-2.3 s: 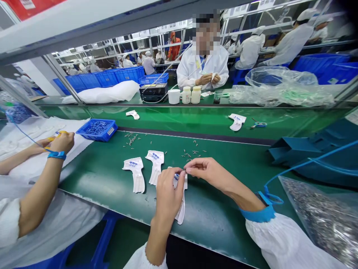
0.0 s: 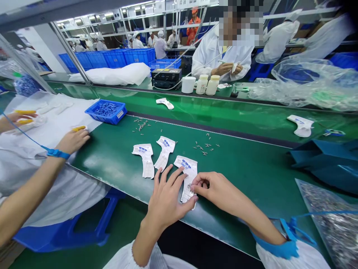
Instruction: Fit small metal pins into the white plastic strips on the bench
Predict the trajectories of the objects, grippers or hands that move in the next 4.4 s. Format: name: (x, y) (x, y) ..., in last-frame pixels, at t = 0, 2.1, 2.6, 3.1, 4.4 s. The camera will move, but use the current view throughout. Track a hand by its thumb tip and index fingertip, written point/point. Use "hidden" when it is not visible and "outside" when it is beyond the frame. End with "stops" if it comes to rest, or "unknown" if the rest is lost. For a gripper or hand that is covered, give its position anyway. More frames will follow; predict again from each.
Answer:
white plastic strip with blue print: (188, 176) (232, 116) (340, 126) stops
white plastic strip with blue print: (165, 151) (165, 151) (166, 154) (198, 168) (207, 171)
left hand: (195, 196)/(190, 178) (180, 186)/(182, 168) (172, 180)/(177, 169) (207, 204)/(215, 189) (203, 166)/(205, 164)
right hand: (192, 187)/(193, 192) (234, 124)/(234, 119) (220, 145)/(216, 147) (218, 147)/(213, 146) (205, 162)/(202, 164)

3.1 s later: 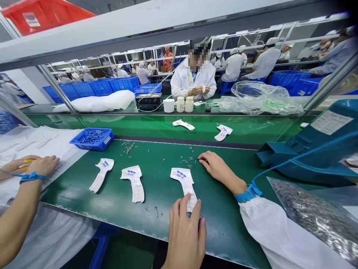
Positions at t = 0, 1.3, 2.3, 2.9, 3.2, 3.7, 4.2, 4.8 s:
left hand: (198, 219)/(203, 202) (189, 181)/(190, 179) (202, 207)/(193, 182) (203, 206)/(193, 180) (202, 206)/(194, 180) (201, 205)/(193, 181) (198, 200)/(191, 180) (183, 186)/(183, 186)
right hand: (201, 160)/(197, 159) (188, 177)/(187, 179) (195, 190)/(195, 195) (193, 189)/(196, 191) (193, 189)/(195, 190) (200, 165)/(195, 161) (195, 167)/(193, 165) (184, 182)/(183, 186)

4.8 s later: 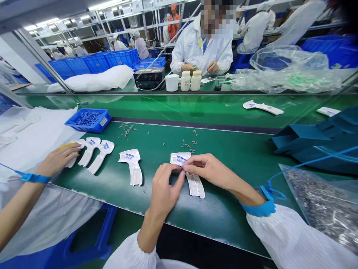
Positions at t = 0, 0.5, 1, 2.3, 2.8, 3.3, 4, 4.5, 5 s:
white plastic strip with blue print: (191, 175) (191, 175) (191, 175) (199, 118) (227, 123) stops
white plastic strip with blue print: (133, 164) (133, 164) (133, 164) (133, 164) (149, 169) (190, 176) stops
left hand: (183, 172)/(182, 172) (196, 183)/(189, 166) (201, 191)/(193, 169) (147, 170)/(149, 162) (158, 183)/(163, 176) (189, 185)/(193, 183) (188, 188)/(190, 179) (194, 194)/(192, 183) (195, 194)/(192, 183)
right hand: (183, 169)/(183, 172) (192, 168)/(193, 172) (196, 175)/(199, 180) (202, 126)/(203, 128) (196, 138)/(192, 137) (193, 181)/(190, 180) (193, 184)/(193, 187) (193, 186)/(193, 190) (193, 184)/(195, 183)

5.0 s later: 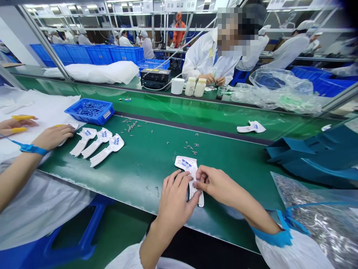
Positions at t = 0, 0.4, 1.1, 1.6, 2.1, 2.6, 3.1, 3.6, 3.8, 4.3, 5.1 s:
small metal pin: hidden hidden (203, 151) (204, 152) (205, 147) (205, 146) (207, 149) (210, 148) stops
left hand: (197, 192)/(195, 182) (195, 191)/(195, 184) (193, 171)/(196, 165) (202, 154)/(205, 153) (203, 149)/(205, 149) (201, 149)/(206, 148) (203, 151)/(209, 149) (207, 148)/(209, 151) (207, 148)/(207, 154) (207, 149)/(200, 158) (202, 150)/(201, 157)
right hand: (195, 183)/(198, 182) (204, 143)/(197, 138) (205, 149)/(200, 146) (207, 152)/(202, 147) (207, 149)/(204, 147) (208, 148)/(205, 147) (209, 153)/(208, 152) (211, 150)/(211, 149) (211, 152)/(210, 150) (213, 154)/(212, 152) (213, 153)/(209, 151)

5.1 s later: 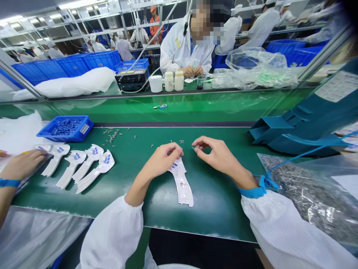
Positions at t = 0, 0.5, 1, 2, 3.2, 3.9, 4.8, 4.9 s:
white plastic strip with blue print: (181, 178) (181, 178) (181, 178) (181, 178) (133, 186) (180, 182) (177, 184) (177, 184)
small metal pin: (194, 147) (190, 164) hidden hidden hidden hidden hidden hidden
left hand: (183, 150)/(183, 157) (163, 180)/(164, 169) (185, 199)/(182, 179) (185, 199)/(182, 182) (138, 197)/(136, 192) (188, 192)/(178, 173) (192, 195)/(181, 174) (192, 195)/(181, 174)
right hand: (196, 150)/(192, 148) (192, 165)/(189, 167) (190, 184)/(190, 190) (177, 184)/(180, 187) (159, 173)/(159, 176) (188, 180)/(177, 175) (185, 182)/(174, 172) (185, 182)/(174, 172)

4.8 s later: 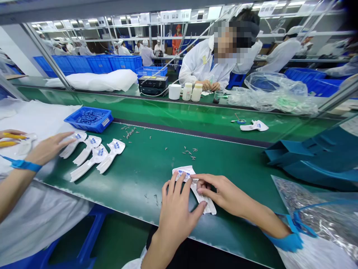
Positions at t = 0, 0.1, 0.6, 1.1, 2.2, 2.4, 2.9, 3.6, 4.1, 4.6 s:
left hand: (203, 202)/(194, 179) (203, 202)/(194, 180) (203, 202)/(194, 180) (201, 203)/(194, 182) (161, 146)/(163, 148) (178, 159)/(180, 155) (202, 189)/(203, 173) (204, 204)/(196, 182) (204, 206)/(198, 181) (205, 208)/(201, 180)
right hand: (199, 187)/(187, 176) (199, 188)/(188, 176) (200, 188)/(190, 179) (198, 187)/(193, 176) (211, 185)/(204, 184) (210, 180)/(203, 178) (204, 190)/(203, 192) (198, 188)/(199, 193) (198, 187)/(200, 193) (194, 190)/(192, 191)

